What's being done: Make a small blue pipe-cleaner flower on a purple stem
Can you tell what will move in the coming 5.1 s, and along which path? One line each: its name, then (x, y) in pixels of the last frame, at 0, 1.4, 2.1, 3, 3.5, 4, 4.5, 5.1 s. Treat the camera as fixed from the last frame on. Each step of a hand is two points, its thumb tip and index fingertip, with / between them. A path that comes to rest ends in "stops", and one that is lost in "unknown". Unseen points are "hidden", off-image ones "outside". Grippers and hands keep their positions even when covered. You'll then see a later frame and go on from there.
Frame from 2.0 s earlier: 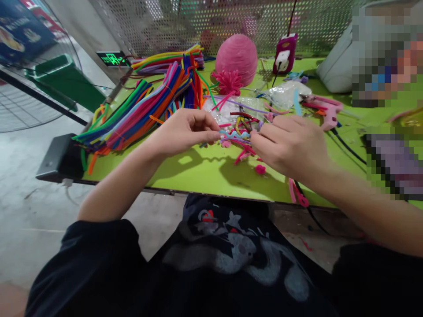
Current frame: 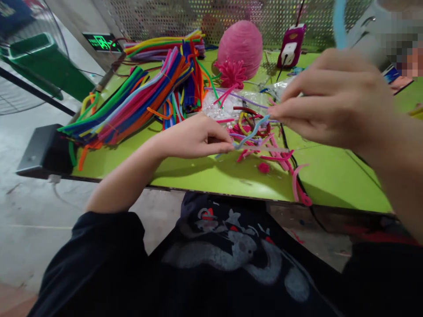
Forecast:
light blue pipe cleaner: (259, 124) (236, 115) (244, 121) (259, 151) (250, 129) (259, 161) (252, 140) (249, 137)
thin translucent stick: (254, 148) (253, 105) (276, 120) (285, 150) (272, 133) (277, 159) (271, 144) (262, 138)
left hand: (233, 151)/(225, 158) (230, 114)/(223, 122) (234, 125)/(233, 131) (233, 154)/(245, 150) (231, 133)/(231, 134) (231, 160)/(240, 157) (239, 145)/(239, 142) (240, 142)/(243, 132)
right hand: (266, 118)/(280, 125) (245, 141)/(243, 147) (248, 129)/(243, 142) (266, 134)/(264, 135) (261, 158)/(255, 163) unknown

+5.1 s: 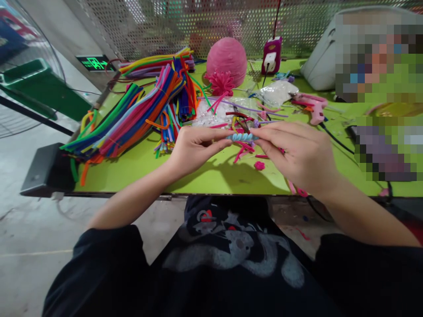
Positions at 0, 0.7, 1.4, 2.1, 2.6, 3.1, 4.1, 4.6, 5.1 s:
light blue pipe cleaner: (242, 137) (241, 136) (243, 132) (247, 126) (249, 119) (246, 120) (275, 102) (265, 121) (254, 116)
thin translucent stick: (254, 137) (248, 135) hidden hidden hidden hidden (220, 119) (189, 116) (189, 116)
left hand: (234, 143)/(237, 134) (234, 141)/(236, 139) (241, 134)/(240, 135) (244, 133)/(247, 130) (248, 124)/(246, 121) (241, 125)/(244, 124) (208, 127)/(201, 120) (269, 119)/(267, 116) (244, 99)/(251, 97)
right hand: (257, 140)/(247, 135) (249, 137)/(237, 134) (242, 131)/(242, 135) (251, 130)/(242, 127) (255, 121)/(246, 120) (246, 121)/(242, 125) (265, 109)/(262, 108) (256, 125)/(256, 125) (276, 138)/(258, 136)

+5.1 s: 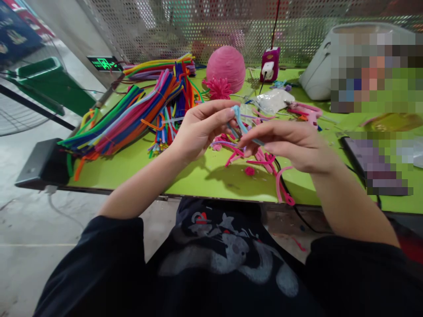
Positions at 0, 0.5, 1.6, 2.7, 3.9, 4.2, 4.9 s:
light blue pipe cleaner: (241, 123) (246, 127) (252, 131) (250, 134) (241, 128) stops
left hand: (231, 106)/(241, 105) (232, 109)/(242, 112) (248, 134)/(241, 127) (252, 142)/(249, 133) (239, 130)/(237, 118) (234, 128)/(234, 115) (235, 129)/(230, 117)
right hand: (259, 146)/(241, 143) (273, 133)/(257, 145) (261, 128)/(252, 137) (251, 136)/(258, 124) (244, 147)/(252, 153) (246, 151)/(254, 156) (257, 147)/(261, 151)

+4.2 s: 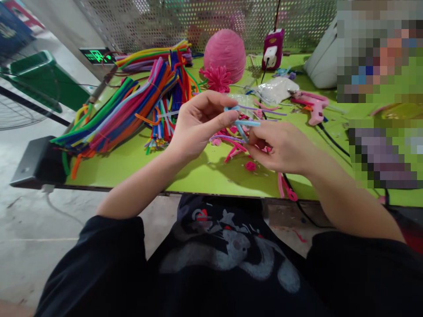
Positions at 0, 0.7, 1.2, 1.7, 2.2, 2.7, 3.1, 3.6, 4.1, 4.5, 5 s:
light blue pipe cleaner: (240, 122) (243, 123) (241, 123) (244, 130) (239, 121) (236, 119) (243, 120) (243, 122) (244, 120) (239, 122) (244, 133)
left hand: (233, 121)/(233, 106) (234, 121)/(229, 108) (244, 129)/(236, 112) (246, 130)/(237, 118) (244, 114)/(235, 110) (244, 117)/(236, 114) (249, 120)/(245, 114) (252, 134)/(250, 118) (246, 118)/(240, 117) (251, 126)/(241, 124) (245, 137)/(248, 129)
right hand: (247, 145)/(255, 150) (258, 140)/(263, 145) (243, 133)/(245, 140) (252, 141)/(262, 147) (245, 129)/(241, 123) (243, 131)/(239, 129) (247, 127)/(249, 125) (244, 117)/(253, 131) (251, 127)/(248, 120) (244, 128)/(238, 130) (246, 132)/(244, 135)

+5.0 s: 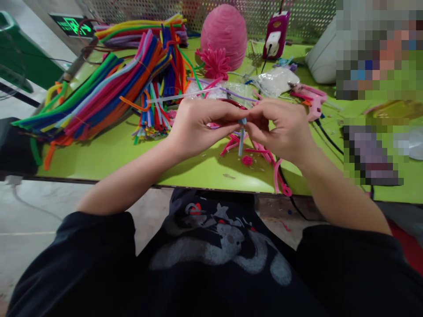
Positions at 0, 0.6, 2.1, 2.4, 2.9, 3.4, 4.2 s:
light blue pipe cleaner: (243, 124) (246, 114) (234, 135) (238, 129) (235, 123) (232, 117) (249, 104)
left hand: (244, 129)/(248, 120) (253, 134)/(240, 117) (252, 96)/(228, 143) (246, 94)/(225, 133) (243, 137)/(223, 133) (237, 103)/(222, 130) (246, 118)/(236, 114)
right hand: (245, 123)/(242, 127) (247, 122)/(239, 116) (242, 134)/(231, 133) (241, 130)/(234, 128) (228, 132)/(244, 141) (238, 123)/(231, 122) (258, 108)/(258, 121)

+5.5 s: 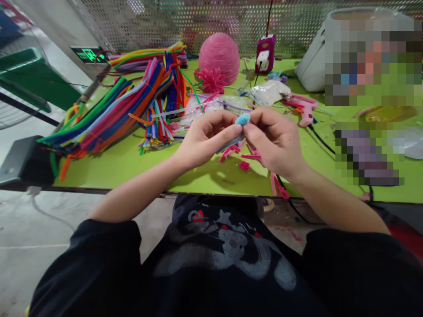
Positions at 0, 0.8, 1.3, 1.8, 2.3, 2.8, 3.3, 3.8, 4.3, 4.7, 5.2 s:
light blue pipe cleaner: (243, 121) (237, 125) (233, 145) (235, 150) (231, 165) (242, 123) (243, 123) (243, 132) (241, 129) (240, 135) (242, 134)
left hand: (241, 127)/(236, 131) (231, 132)/(222, 133) (237, 135)/(223, 137) (230, 141)/(221, 145) (232, 151)/(214, 153) (240, 125)/(230, 134) (245, 132)/(228, 135) (253, 131)/(239, 141) (254, 134)/(229, 139) (242, 141)/(238, 136) (236, 137)/(231, 135)
right hand: (235, 125)/(249, 137) (231, 128)/(245, 141) (231, 120)/(244, 142) (221, 124)/(233, 143) (213, 138)/(237, 146) (237, 122)/(249, 137) (242, 116)/(249, 135) (249, 127)/(249, 133) (250, 131)/(243, 135) (246, 139)/(252, 145) (232, 136)/(251, 141)

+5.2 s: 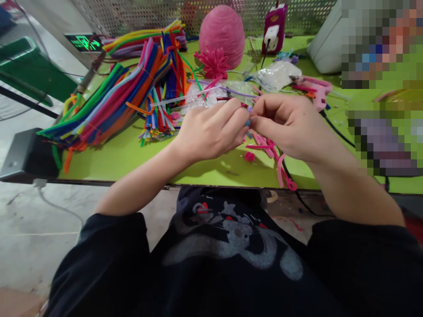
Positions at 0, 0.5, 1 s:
light blue pipe cleaner: (249, 122) (242, 121) (233, 131)
left hand: (242, 124)/(236, 123) (251, 122)/(238, 135) (247, 110)/(227, 136)
right hand: (238, 123)/(258, 129) (251, 125)/(253, 138) (241, 131)/(247, 141)

